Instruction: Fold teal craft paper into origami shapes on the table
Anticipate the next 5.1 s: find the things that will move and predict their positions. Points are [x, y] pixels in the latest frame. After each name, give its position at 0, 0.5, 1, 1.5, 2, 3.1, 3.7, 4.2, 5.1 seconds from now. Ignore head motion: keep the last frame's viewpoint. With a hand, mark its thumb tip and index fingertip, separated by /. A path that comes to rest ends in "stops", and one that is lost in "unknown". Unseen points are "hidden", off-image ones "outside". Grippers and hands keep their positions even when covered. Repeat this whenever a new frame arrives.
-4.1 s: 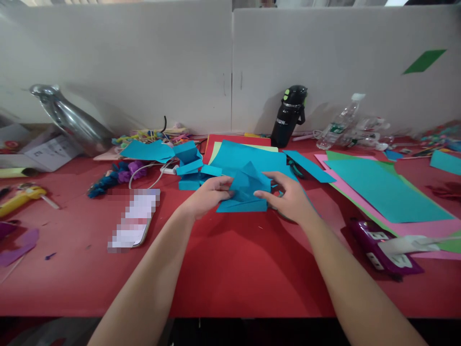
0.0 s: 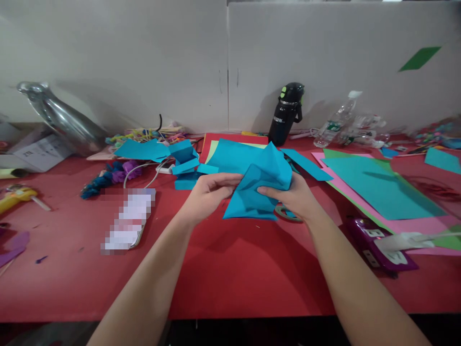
left hand: [239, 187]/[243, 177] [242, 188]/[241, 182] [243, 190]/[241, 183] [240, 195]/[242, 182] [239, 195]/[241, 183] [246, 196]/[245, 190] [251, 194]/[246, 195] [246, 195]/[239, 188] [248, 192]/[240, 187]
right hand: [260, 188]/[261, 174] [257, 195]/[258, 180] [256, 191]/[258, 178] [256, 190]/[257, 179] [258, 188]/[258, 178] [257, 180]/[261, 172] [254, 184]/[257, 175] [254, 182]/[251, 176] [256, 180]/[257, 175]

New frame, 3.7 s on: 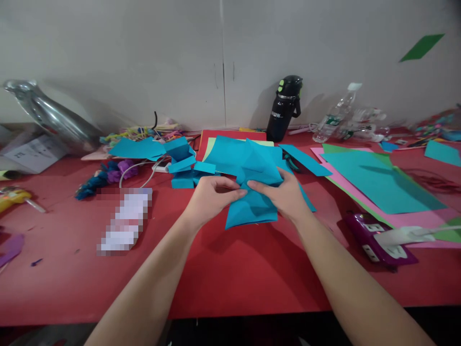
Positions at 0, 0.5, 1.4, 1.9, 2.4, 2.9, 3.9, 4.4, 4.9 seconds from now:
left hand: [248, 191]/[243, 192] [244, 193]/[236, 185] [245, 189]/[237, 185] [245, 190]/[236, 186] [248, 188]/[244, 188] [246, 187]/[242, 190] [247, 188]/[242, 189] [249, 186]/[239, 190] [245, 183]/[237, 186]
right hand: [251, 181]/[255, 171] [251, 179]/[248, 173] [253, 177]/[255, 171] [253, 177]/[254, 173] [249, 180]/[250, 180] [251, 177]/[252, 173] [248, 180]/[250, 175] [248, 180]/[251, 175] [253, 176]/[256, 165]

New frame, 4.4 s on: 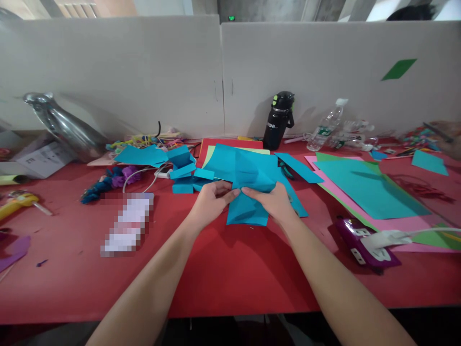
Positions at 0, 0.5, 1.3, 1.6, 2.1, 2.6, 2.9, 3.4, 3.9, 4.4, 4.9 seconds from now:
creased teal origami paper: [251, 189] [246, 190] [249, 189] [254, 194] [257, 203] [259, 203] [261, 204] [247, 190] [242, 189] stops
left hand: [244, 192]/[236, 196] [241, 190]/[233, 192] [234, 191]/[236, 191] [242, 199]/[245, 201] [248, 203]/[249, 208] [247, 204]/[248, 210] [248, 206]/[250, 212] [237, 191]/[232, 199] [234, 188]/[226, 196] [233, 188]/[226, 191] [237, 193]/[231, 199]
right hand: [244, 187]/[246, 181] [248, 183]/[252, 173] [256, 180]/[259, 172] [264, 185]/[260, 178] [266, 185]/[258, 176] [266, 184]/[263, 170] [265, 186]/[262, 180] [284, 166]/[271, 159] [263, 176]/[261, 171] [264, 173]/[262, 173] [251, 185]/[251, 178]

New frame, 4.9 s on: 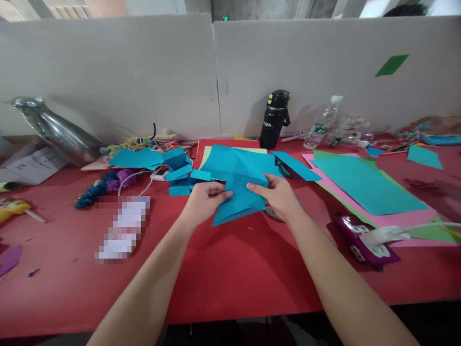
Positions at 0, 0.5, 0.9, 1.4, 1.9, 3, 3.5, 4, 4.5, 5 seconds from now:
creased teal origami paper: [241, 190] [242, 189] [240, 185] [240, 187] [241, 190] [236, 193] [233, 197] [221, 187] [223, 187] [224, 184]
left hand: [235, 193]/[229, 200] [235, 192]/[231, 197] [232, 190]/[226, 195] [232, 191]/[227, 195] [234, 192]/[230, 197] [225, 186]/[223, 186] [210, 177]/[219, 176] [208, 174]/[200, 165] stops
right hand: [248, 186]/[248, 178] [255, 178]/[259, 174] [261, 175]/[259, 170] [261, 174]/[263, 174] [244, 188]/[244, 181] [249, 188]/[247, 184] [248, 198]/[237, 185] [218, 222]/[213, 192] [219, 218]/[213, 198] [244, 181]/[244, 183]

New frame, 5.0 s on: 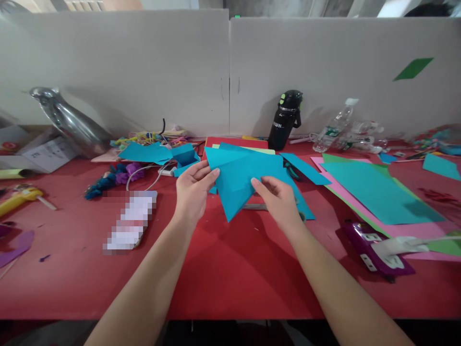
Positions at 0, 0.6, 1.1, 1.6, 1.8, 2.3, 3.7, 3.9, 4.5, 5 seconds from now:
creased teal origami paper: [233, 182] [236, 184] [238, 182] [242, 187] [243, 188] [236, 178] [248, 193] [252, 199] [242, 198] [241, 195]
left hand: [220, 169]/[212, 160] [226, 174]/[220, 166] [231, 174]/[229, 168] [244, 187]/[240, 178] [245, 192]/[240, 180] [240, 187]/[236, 174] [240, 190]/[233, 193] [241, 200]/[240, 202] [244, 188]/[246, 185] [244, 187]/[247, 185]
right hand: [254, 180]/[253, 183] [256, 181]/[258, 186] [255, 182]/[255, 190] [256, 181]/[262, 192] [253, 184]/[261, 182] [253, 194]/[250, 182] [249, 188]/[263, 166] [247, 194]/[249, 175] [247, 191]/[247, 183] [251, 186]/[251, 188]

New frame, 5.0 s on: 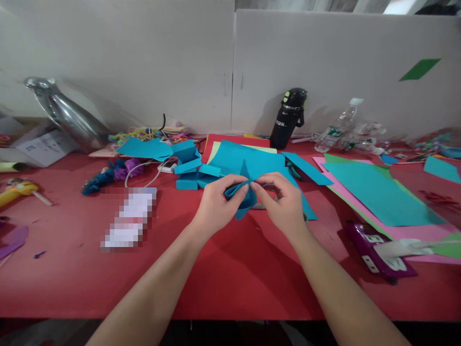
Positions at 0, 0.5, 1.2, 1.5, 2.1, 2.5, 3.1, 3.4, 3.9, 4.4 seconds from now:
right hand: [255, 185]/[254, 187] [253, 187]/[254, 196] [254, 185]/[255, 194] [255, 187]/[254, 176] [252, 190]/[245, 177] [254, 190]/[247, 178] [260, 186]/[254, 184] [260, 186]/[256, 190] stops

